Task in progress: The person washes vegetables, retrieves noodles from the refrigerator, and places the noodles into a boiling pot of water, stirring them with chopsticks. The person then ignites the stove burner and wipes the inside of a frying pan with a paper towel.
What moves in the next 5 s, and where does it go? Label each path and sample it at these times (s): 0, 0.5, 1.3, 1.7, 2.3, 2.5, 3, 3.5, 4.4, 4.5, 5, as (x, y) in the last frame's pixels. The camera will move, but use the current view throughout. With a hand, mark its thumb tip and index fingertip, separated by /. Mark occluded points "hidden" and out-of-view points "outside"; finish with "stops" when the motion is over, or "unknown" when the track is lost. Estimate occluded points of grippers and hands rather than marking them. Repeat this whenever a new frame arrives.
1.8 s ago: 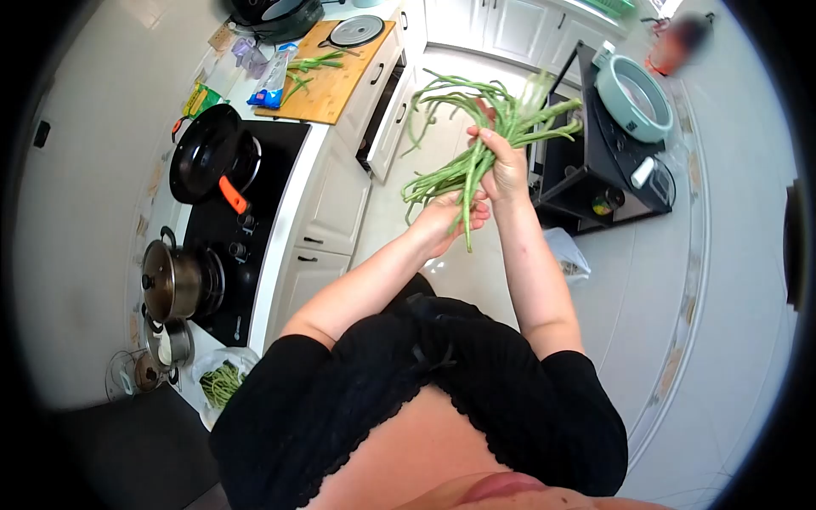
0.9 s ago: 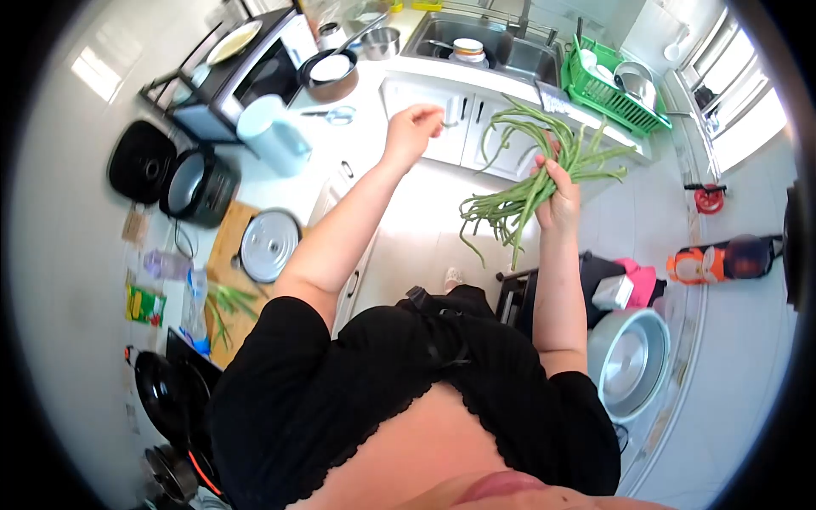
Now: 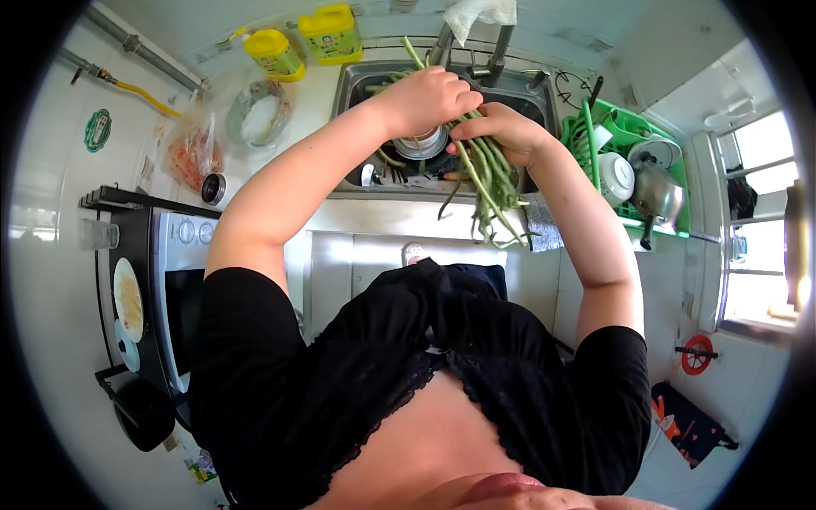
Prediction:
bunch of long green beans: (474, 147) (449, 108) (422, 95) (417, 102) (427, 100) (422, 121) (393, 107) (413, 109) (412, 96) stops
left hand: (453, 109)/(477, 101) (434, 95)/(447, 85) (405, 93)/(411, 85) (397, 95)/(401, 90) (427, 101)/(421, 94) (428, 105)/(421, 102) (396, 102)/(398, 103) (420, 96)/(428, 101) (419, 87)/(418, 86) stops
right hand: (456, 133)/(449, 125) (431, 106)/(432, 111) (459, 106)/(442, 106) (448, 84)/(443, 93) (468, 78)/(472, 66) (473, 83)/(471, 73) (433, 190)/(430, 190) (421, 108)/(421, 116) (430, 110)/(432, 112) (430, 111)/(433, 113) (450, 100)/(452, 102)

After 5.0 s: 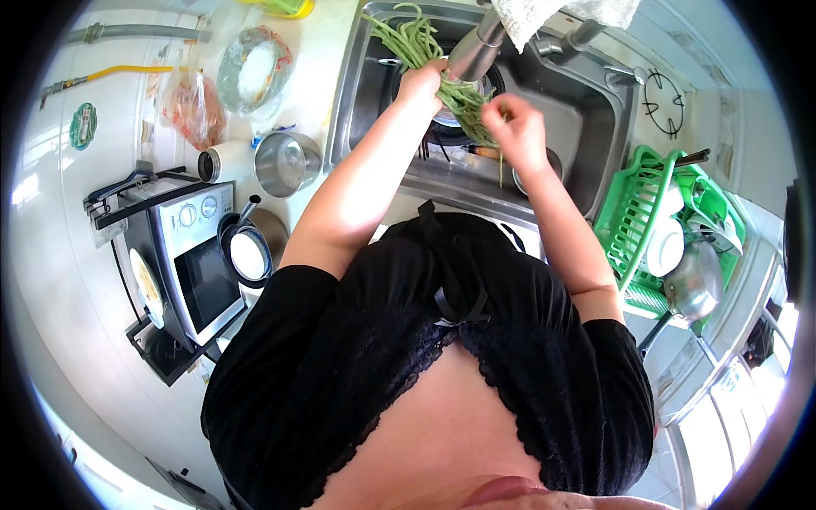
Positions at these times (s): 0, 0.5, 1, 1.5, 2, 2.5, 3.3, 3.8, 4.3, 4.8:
bunch of long green beans: (440, 79) (437, 73) (447, 83) (431, 95) (425, 109) (425, 129) (450, 91) (463, 74) (439, 66) (432, 60)
left hand: (444, 61)/(451, 62) (451, 61)/(456, 62) (463, 68)/(460, 61) (440, 104)/(436, 98) (422, 122)/(416, 115) (403, 149)/(401, 137) (464, 62)/(470, 65) (480, 61)/(476, 47) (444, 30)/(449, 45) (430, 27)/(430, 34)
right hand: (486, 110)/(491, 108) (466, 122)/(470, 114) (527, 103)/(535, 102) (424, 69)/(427, 67) (455, 52)/(448, 55) (463, 50)/(449, 55) (464, 79)/(451, 86) (453, 89)/(452, 79) (449, 92)/(448, 93) (492, 112)/(489, 82)

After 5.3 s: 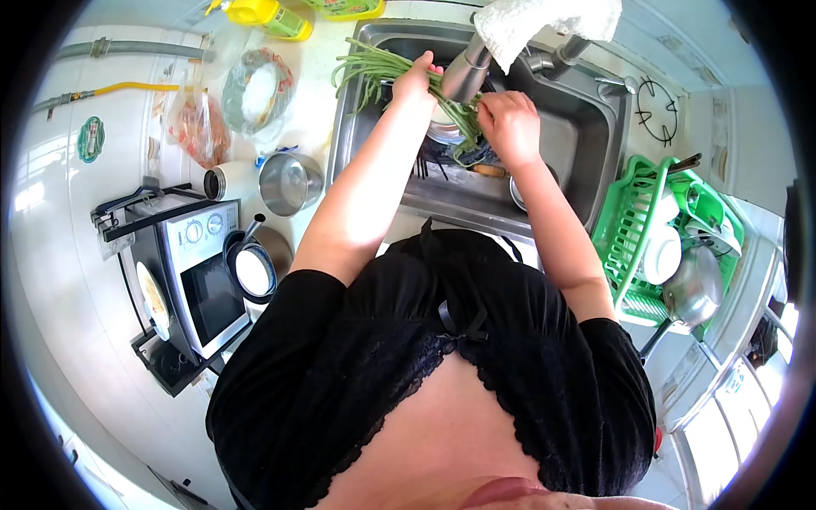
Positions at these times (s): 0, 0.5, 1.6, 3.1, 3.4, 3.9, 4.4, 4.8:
bunch of long green beans: (423, 84) (423, 88) (402, 106) (446, 107) (441, 122) (449, 120) (444, 121) (443, 124)
left hand: (427, 53)/(427, 62) (421, 52)/(420, 60) (405, 79)/(409, 84) (419, 112)/(412, 97) (436, 102)/(441, 83) (448, 122)/(442, 120) (452, 81)/(447, 86) (450, 66)/(442, 81)
right hand: (483, 107)/(483, 101) (474, 151)/(469, 159) (477, 169)/(488, 162) (440, 109)/(441, 110) (432, 119)/(430, 125) (457, 115)/(451, 100) (459, 78)/(452, 81) (429, 89)/(430, 85)

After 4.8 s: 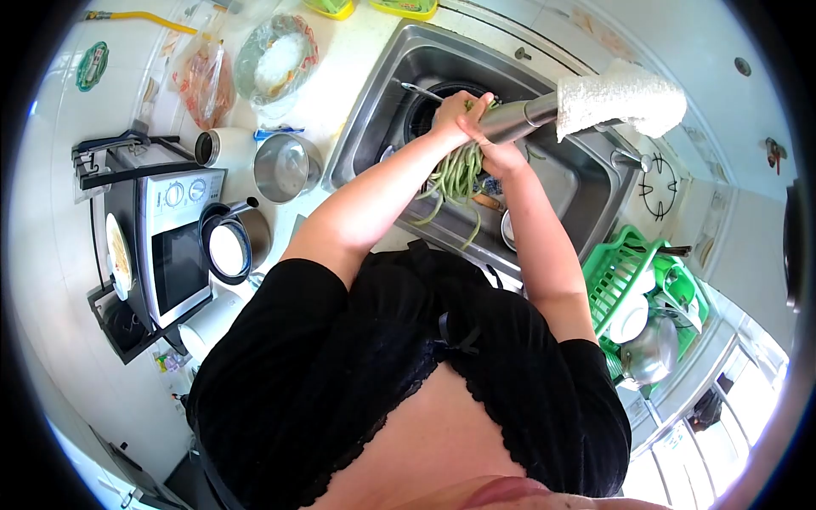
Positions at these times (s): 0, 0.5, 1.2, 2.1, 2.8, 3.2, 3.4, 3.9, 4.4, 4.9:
bunch of long green beans: (465, 153) (473, 153) (466, 149) (460, 94) (493, 158) (487, 130) (458, 128) (397, 154) (256, 352) (248, 415)
metal faucet handle: hidden hidden hidden hidden hidden (569, 126) (567, 107) (585, 121) (585, 121) hidden
left hand: (490, 99)/(474, 108) (492, 119)/(503, 125) (481, 146)/(487, 135) (461, 64)/(461, 66) (496, 131)/(506, 123) (482, 112)/(479, 108) (455, 118)/(453, 120) (376, 151)/(369, 147) (240, 376)/(233, 366) (237, 430)/(236, 425)
right hand: (465, 117)/(463, 110) (485, 117)/(475, 113) (460, 129)/(471, 114) (475, 161)/(475, 158) (549, 200)/(547, 167) (567, 132)/(556, 120) (557, 97)/(549, 89) (522, 119)/(519, 112) (323, 303)/(321, 291) (253, 367)/(255, 365)

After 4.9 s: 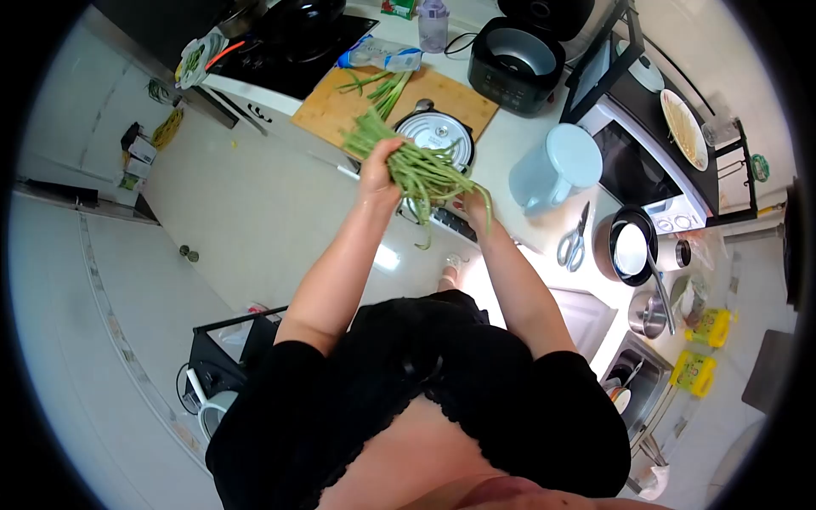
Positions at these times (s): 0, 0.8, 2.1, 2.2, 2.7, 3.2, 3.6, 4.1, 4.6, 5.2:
bunch of long green beans: (411, 166) (414, 139) (434, 124) (433, 121) (433, 126) (435, 121) (435, 121) (435, 121) (436, 124) (396, 107)
round metal cooker lid: (435, 140) (524, 65) stops
metal spoon: (418, 108) (418, 108) (576, 324) (570, 363) (602, 408) hidden hidden hidden hidden hidden
blue and white plastic packet: (380, 55) (380, 55) (380, 55) (380, 55) (380, 55) (380, 55) (380, 55) (383, 9) outside outside
bunch of green onions: (383, 91) (383, 91) (383, 91) (383, 91) (383, 91) (383, 91) (383, 91) (383, 91) (380, 85) (360, 72)
left hand: (396, 140)/(403, 139) (405, 111)/(411, 111) (458, 121)/(443, 96) (458, 123)/(442, 85) (445, 115)/(440, 85) (410, 135)/(409, 121) (380, 80)/(376, 68) (369, 14)/(368, 9) (391, 90)/(398, 66) (360, 78)/(369, 59)
right hand: (461, 183)/(459, 184) (530, 78)/(524, 85) (579, 323)/(580, 325) (575, 362)/(577, 361) (604, 406)/(605, 406) (625, 388)/(624, 384) (547, 227)/(550, 222) (440, 130)/(443, 128) (430, 116)/(463, 118) (388, 105)/(413, 106)

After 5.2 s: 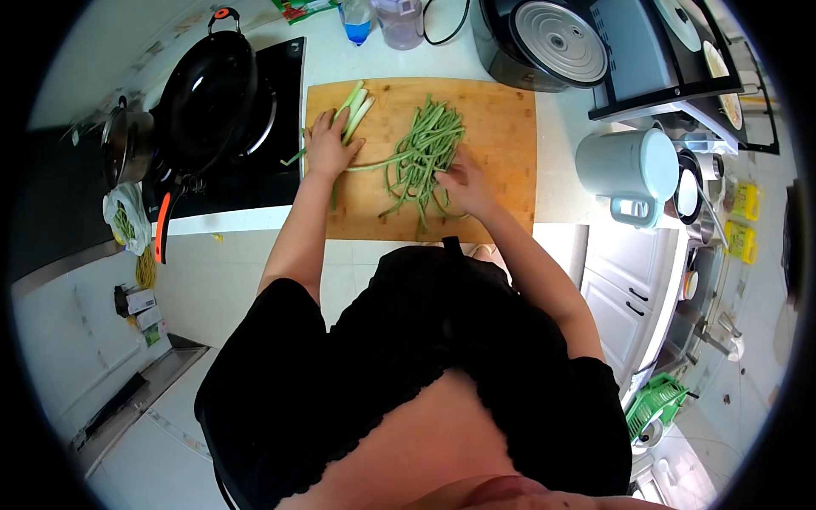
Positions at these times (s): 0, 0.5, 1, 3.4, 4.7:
gray refrigerator door: (57, 198) (57, 198) (57, 198) (57, 198) (69, 351)
left hand: (356, 140)/(349, 109) (347, 200)/(338, 179) outside (80, 403)/(79, 409) (81, 322)/(81, 319)
right hand: (438, 175)/(455, 150) (469, 187)/(469, 181) (172, 354)/(154, 326) (67, 383)/(65, 386) (91, 349)/(93, 349)

